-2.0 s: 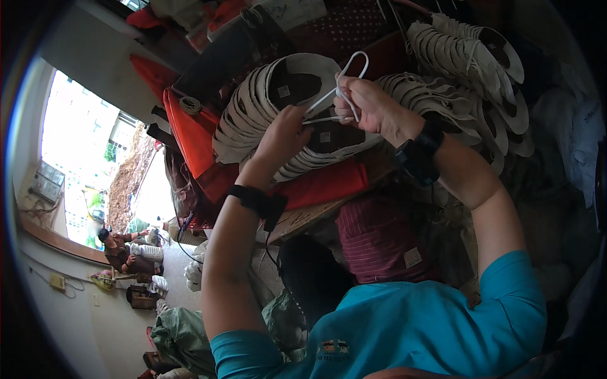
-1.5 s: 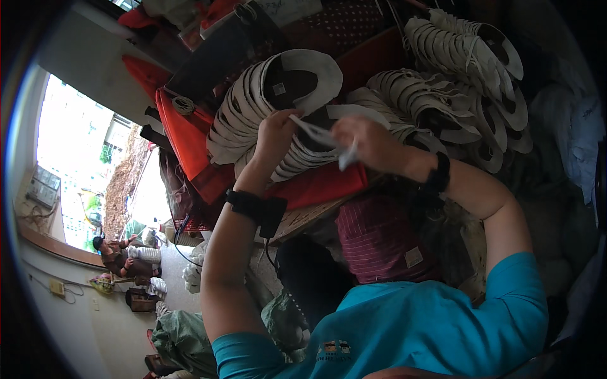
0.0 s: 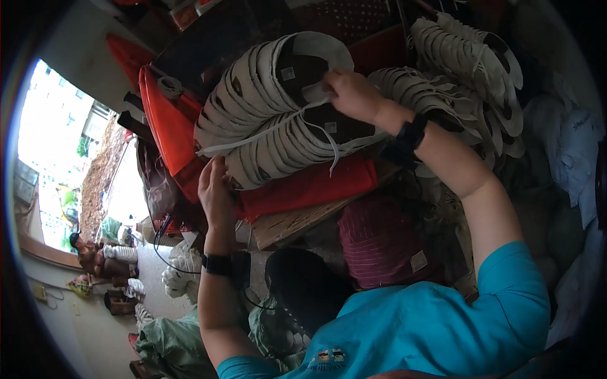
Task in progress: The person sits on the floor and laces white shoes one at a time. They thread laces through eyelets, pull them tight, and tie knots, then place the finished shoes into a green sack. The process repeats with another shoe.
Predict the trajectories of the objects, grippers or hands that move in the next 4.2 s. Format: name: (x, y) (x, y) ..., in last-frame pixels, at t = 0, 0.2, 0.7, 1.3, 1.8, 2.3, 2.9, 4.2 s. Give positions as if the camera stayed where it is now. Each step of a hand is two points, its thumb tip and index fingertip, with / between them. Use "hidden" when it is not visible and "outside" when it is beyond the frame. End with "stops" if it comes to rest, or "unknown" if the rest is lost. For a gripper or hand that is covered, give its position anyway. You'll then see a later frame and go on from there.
tied bundle of white shoe uppers: (280, 114) (280, 116) (282, 122) (376, 43) (407, 68) (390, 87) stops
left hand: (216, 161)/(220, 156) (217, 178)/(219, 177) (219, 180)/(230, 175) (218, 158)/(228, 114) (272, 233)/(289, 219) (231, 317)/(237, 308) (319, 338)/(311, 337) (301, 359)/(304, 358)
right hand: (329, 95)/(327, 87) (287, 122)/(292, 104) (288, 137)/(287, 121) (400, 80)/(399, 70) (410, 81)/(416, 83) (364, 160)/(360, 157) (307, 238)/(304, 238) (328, 217)/(323, 216)

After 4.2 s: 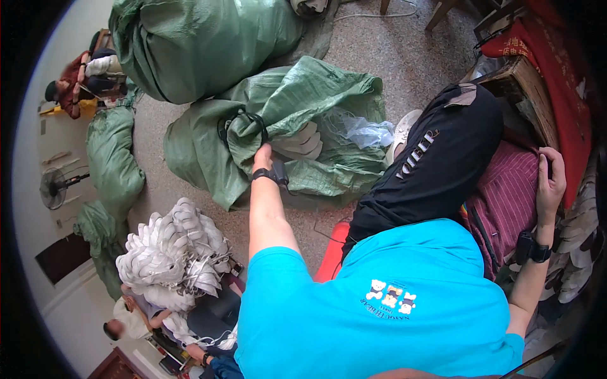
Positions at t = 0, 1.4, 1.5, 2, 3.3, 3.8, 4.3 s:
green woven sack with black cord: (266, 133) (307, 115) (307, 115) (302, 113) (274, 118) stops
tied bundle of white shoe uppers: (299, 142) (299, 142) (299, 142) (299, 142) (371, 99) (364, 101) (351, 63)
left hand: (269, 142)/(272, 144) (324, 84)/(324, 76) (345, 94)/(347, 85) (365, 177)/(356, 168) (361, 123)/(344, 123) (353, 130)/(346, 130) (313, 52)/(316, 67)

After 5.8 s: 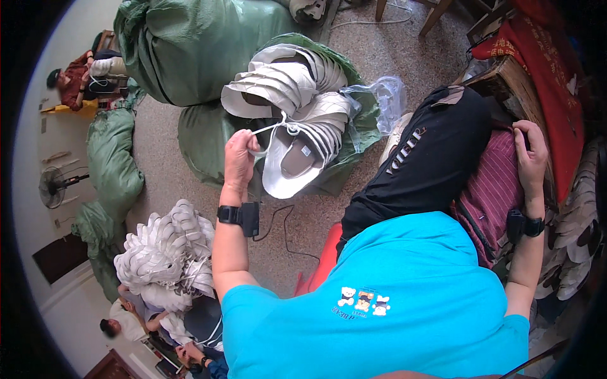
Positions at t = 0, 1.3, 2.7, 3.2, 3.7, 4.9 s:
tied bundle of white shoe uppers: (292, 114) (290, 108) (302, 127) (302, 131) (305, 127) (390, 164)
white shoe upper with brown trim: hidden hidden hidden hidden (286, 166) (500, 108)
left hand: (247, 131)/(247, 142) (279, 126)/(277, 129) (281, 149)/(283, 151) (252, 152)/(260, 153) (291, 172)/(281, 176) (482, 66)/(481, 63)
right hand: (518, 131)/(518, 126) (516, 129)/(515, 125) (515, 125)/(514, 121) (517, 128)/(517, 124) (517, 126)/(516, 122) (503, 67)/(498, 18)

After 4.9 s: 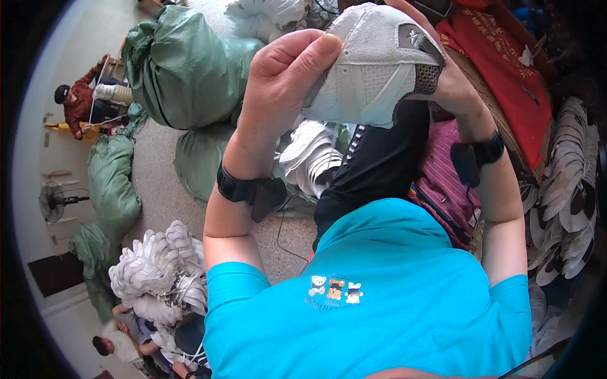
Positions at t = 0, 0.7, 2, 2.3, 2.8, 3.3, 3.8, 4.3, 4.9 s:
white shoe upper with brown trim: (375, 66) (438, 59) (474, 173) (470, 173) (459, 160) (459, 160) (488, 172) stops
white shoelace: hidden hidden hidden hidden hidden (457, 260) (501, 210) (492, 192) (483, 187)
left hand: (324, 40)/(342, 41) (302, 13)/(326, 14) (488, 152)/(478, 126) (481, 148)/(471, 126) (476, 135)/(463, 115) (477, 135)/(464, 112) (495, 201)/(513, 183) (465, 168)/(461, 176) (480, 188)/(470, 192)
right hand: (377, 39)/(378, 8) (510, 62)/(491, 43) (512, 155)/(501, 151) (512, 164)/(497, 153) (465, 253)/(462, 254) (456, 258)/(454, 260) (503, 223)/(497, 218) (522, 217)/(514, 223) (489, 198)/(488, 189)

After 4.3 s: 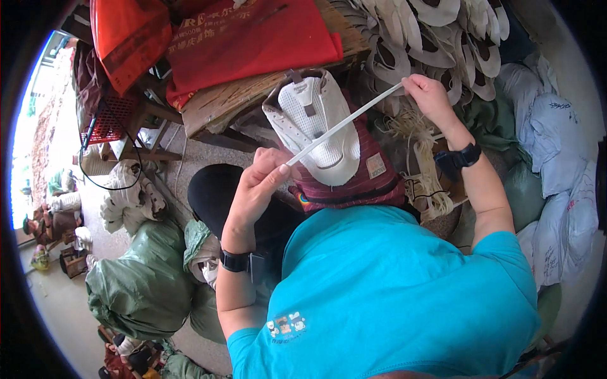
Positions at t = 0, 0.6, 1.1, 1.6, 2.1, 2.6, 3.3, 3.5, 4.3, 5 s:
white shoelace: (346, 121) (325, 145) (333, 131) (333, 135) (336, 130) (333, 131) (250, 190) (265, 169) (352, 129) (331, 133)
left hand: (287, 166)/(298, 169) (325, 149)/(326, 157) (319, 149)/(318, 133) (319, 150)/(321, 136) (321, 150)/(317, 135) (315, 143)/(312, 133) (145, 268)/(141, 263) (169, 188)/(169, 177) (309, 144)/(312, 155) (306, 144)/(300, 132)
right hand: (404, 81)/(408, 91) (338, 146)/(329, 141) (338, 131)/(339, 125) (338, 135)/(339, 130) (330, 133)/(332, 128) (329, 138)/(324, 130) (331, 142)/(321, 133) (335, 136)/(329, 125) (422, 128)/(414, 125) (411, 98)/(407, 92)

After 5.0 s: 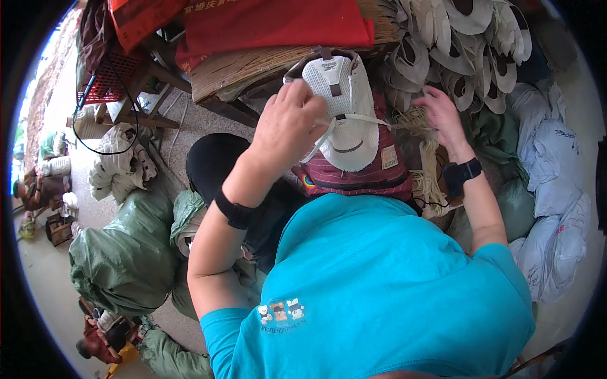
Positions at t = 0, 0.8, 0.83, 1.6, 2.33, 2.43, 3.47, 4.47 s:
white shoe upper with brown trim: (339, 109) (338, 107) (337, 108) (345, 114) (339, 112) (340, 113) (332, 94) (322, 110)
white shoelace: (351, 117) (339, 116) (339, 116) (357, 103) (341, 105) (342, 108) (365, 42) (285, 30)
left hand: (323, 124)/(319, 112) (322, 119)/(318, 116) (324, 117)/(319, 115) (351, 103)/(349, 98) (318, 84)/(314, 65) (317, 80)/(310, 59) (353, 131)/(378, 112) unknown
right hand: (429, 97)/(424, 90) (353, 113)/(358, 109) (351, 115)/(355, 109) (369, 112)/(360, 97) (351, 69)/(337, 70) (345, 65)/(330, 67) unknown

